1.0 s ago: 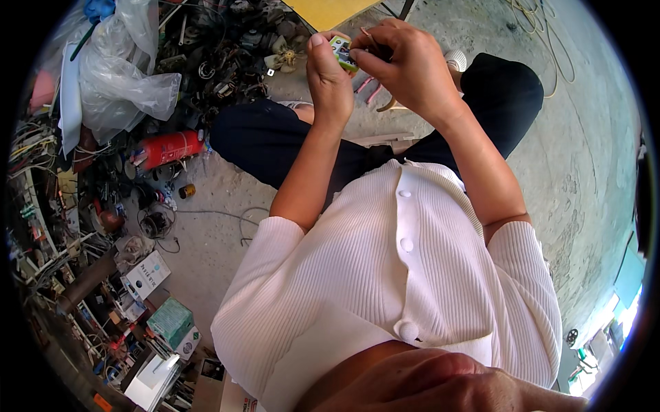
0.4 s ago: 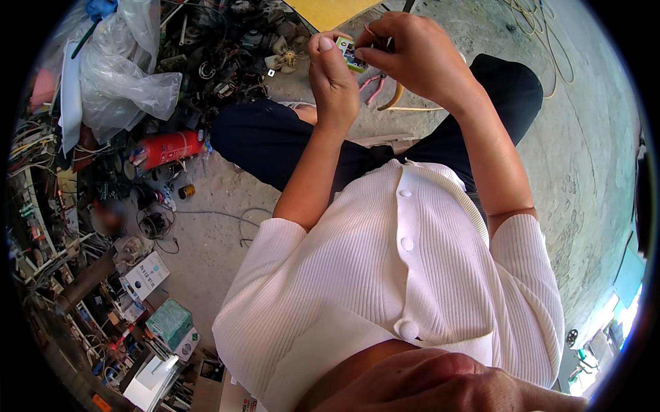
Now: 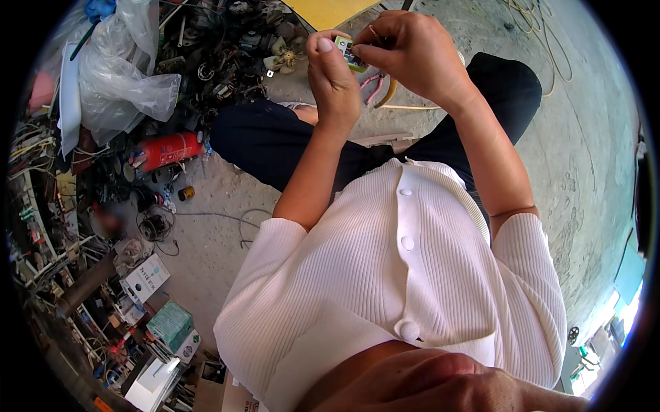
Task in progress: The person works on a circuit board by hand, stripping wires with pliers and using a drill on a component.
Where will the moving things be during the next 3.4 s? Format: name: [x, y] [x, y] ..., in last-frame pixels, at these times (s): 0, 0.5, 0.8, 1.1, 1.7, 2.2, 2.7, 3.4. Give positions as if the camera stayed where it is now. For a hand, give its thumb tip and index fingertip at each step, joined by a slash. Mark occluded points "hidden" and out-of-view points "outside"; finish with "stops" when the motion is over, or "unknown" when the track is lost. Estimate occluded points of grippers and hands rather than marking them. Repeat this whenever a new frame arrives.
small green plastic component housing: [350, 54] [342, 46] [339, 44] [340, 45] [348, 50] [342, 49] [356, 73] [333, 24]
small electrical part with short wire: [372, 36] [373, 31] [369, 30] [371, 30] [376, 33] [382, 25] [389, 36] [402, 20]
left hand: [325, 42]/[343, 37] [314, 34]/[336, 32] [312, 35]/[329, 31] [314, 39]/[330, 31] [320, 44]/[341, 37] [309, 41]/[338, 35] [349, 43]/[363, 48] [329, 13]/[338, 12]
right hand: [363, 50]/[363, 41] [356, 44]/[356, 33] [352, 44]/[349, 38] [353, 43]/[352, 39] [360, 47]/[359, 39] [368, 35]/[368, 29] [379, 40]/[379, 42] [395, 21]/[395, 24]

